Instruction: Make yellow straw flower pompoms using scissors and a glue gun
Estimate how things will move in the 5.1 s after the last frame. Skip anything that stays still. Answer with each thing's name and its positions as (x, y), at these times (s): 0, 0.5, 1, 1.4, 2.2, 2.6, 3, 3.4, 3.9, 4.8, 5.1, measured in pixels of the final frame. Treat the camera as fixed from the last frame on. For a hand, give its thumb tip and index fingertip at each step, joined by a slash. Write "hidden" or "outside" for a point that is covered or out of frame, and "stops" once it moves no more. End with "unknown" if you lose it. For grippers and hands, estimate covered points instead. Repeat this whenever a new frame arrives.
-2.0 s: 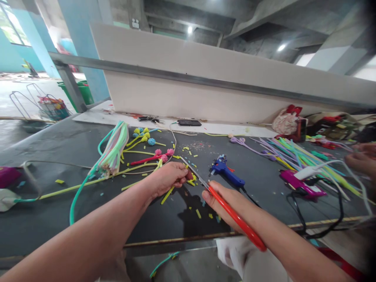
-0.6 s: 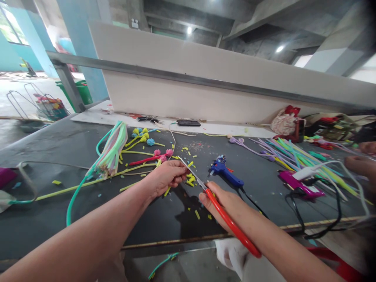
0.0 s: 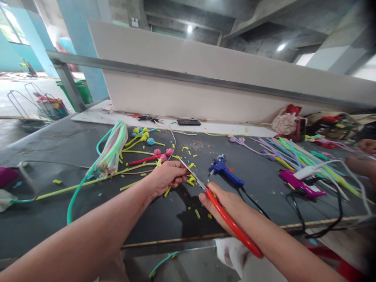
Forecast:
red and yellow handled scissors: (215, 201) (217, 198) (217, 198) (218, 196) (213, 200) (215, 199) (222, 194) (220, 195) (217, 199) (215, 198) (214, 197)
plain yellow pipe cleaner: (168, 190) (169, 190) (171, 188) (188, 165) (186, 168) (187, 168) (187, 166) (187, 166) (187, 163) (187, 165) (188, 166)

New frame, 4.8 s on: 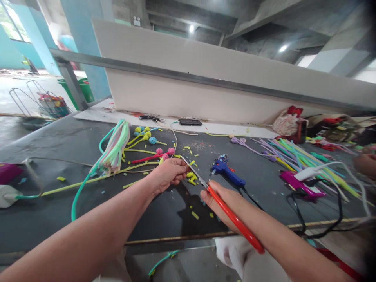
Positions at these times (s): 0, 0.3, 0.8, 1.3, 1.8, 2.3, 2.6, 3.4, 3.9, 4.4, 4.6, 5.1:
red and yellow handled scissors: (217, 197) (216, 196) (220, 196) (224, 195) (221, 199) (217, 200) (216, 200) (215, 200) (214, 200) (218, 198) (216, 199) (215, 201)
left hand: (191, 167)/(189, 171) (191, 167)/(189, 172) (190, 168)/(187, 170) (186, 176)/(184, 176) (190, 170)/(184, 171) stops
right hand: (201, 191)/(212, 198) (202, 191)/(214, 199) (204, 193)/(213, 200) (208, 187)/(216, 199) (204, 193)/(212, 199) (203, 195)/(212, 200) (202, 194)/(212, 200) (201, 195)/(211, 200) (201, 196)/(210, 199) (201, 191)/(213, 198) (201, 193)/(211, 198) (202, 196)/(211, 201)

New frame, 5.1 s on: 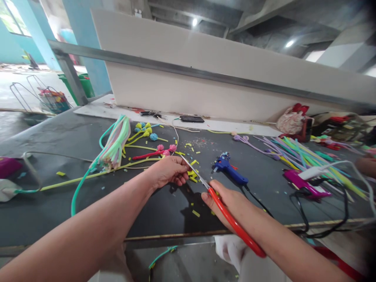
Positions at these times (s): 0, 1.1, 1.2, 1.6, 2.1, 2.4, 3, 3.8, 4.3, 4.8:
red and yellow handled scissors: (217, 199) (219, 200) (219, 200) (219, 197) (226, 191) (229, 195) (224, 197) (228, 189) (225, 180) (231, 180)
plain yellow pipe cleaner: (191, 164) (191, 164) (191, 165) (189, 164) (188, 165) (190, 162) (182, 152) (191, 161) (207, 186) (210, 178)
left hand: (192, 167)/(190, 172) (190, 169)/(189, 172) (190, 170)/(189, 172) (192, 167)/(189, 172) (191, 167)/(193, 167) (189, 164)/(188, 162) (182, 148)/(177, 149) (193, 163)/(188, 161) (206, 185)/(205, 184) (207, 179)/(207, 178)
right hand: (204, 194)/(213, 199) (203, 193)/(212, 199) (204, 193)/(214, 199) (203, 192)/(214, 198) (208, 182)/(217, 194) (217, 178)/(210, 194) (220, 179)/(210, 204) (232, 177)/(213, 183) (206, 180)/(205, 172) (212, 182)/(215, 168)

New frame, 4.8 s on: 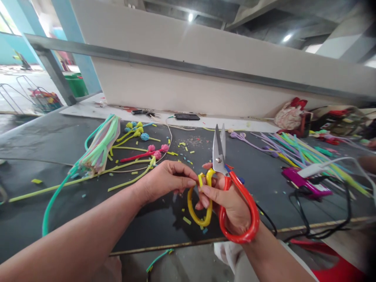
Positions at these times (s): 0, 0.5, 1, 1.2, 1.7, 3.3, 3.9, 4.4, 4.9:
red and yellow handled scissors: (222, 184) (224, 192) (225, 203) (221, 203) (217, 200) (195, 143) stops
plain yellow pipe cleaner: (200, 181) (189, 165) (188, 160) (186, 161) (182, 161) hidden hidden hidden hidden
yellow pipe cleaner stem with knotted bud: (136, 179) (136, 179) (136, 179) (136, 179) hidden (157, 162) (127, 148) (166, 164) (163, 168)
blue glue gun: (233, 175) (233, 175) (233, 175) (233, 175) (233, 175) (233, 175) (233, 175) (233, 175) (233, 158)
left hand: (197, 183)/(197, 182) (192, 170)/(189, 170) (188, 163)/(180, 169) (187, 165)/(179, 170) (184, 166)/(176, 169) (159, 162)/(153, 165) (144, 113)/(141, 122) (176, 130)/(174, 138) (175, 144)/(176, 147)
right hand: (201, 187)/(206, 169) (219, 187)/(208, 198) (226, 202)/(219, 229) (215, 200)/(206, 205) (200, 199)/(201, 210) unknown

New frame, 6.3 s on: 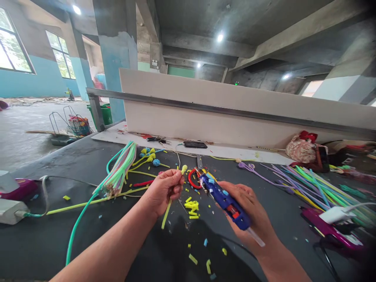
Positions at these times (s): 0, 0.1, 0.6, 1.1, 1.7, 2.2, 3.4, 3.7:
blue glue gun: (222, 198) (218, 200) (215, 203) (230, 193) (227, 196) (228, 195) (221, 196) (222, 195)
right hand: (223, 204)/(217, 188) (221, 205)/(214, 188) (221, 201)/(215, 191) (218, 198)/(215, 192) (209, 201)/(209, 206) (207, 200)/(211, 207) (204, 201)/(210, 213) (205, 201)/(209, 211)

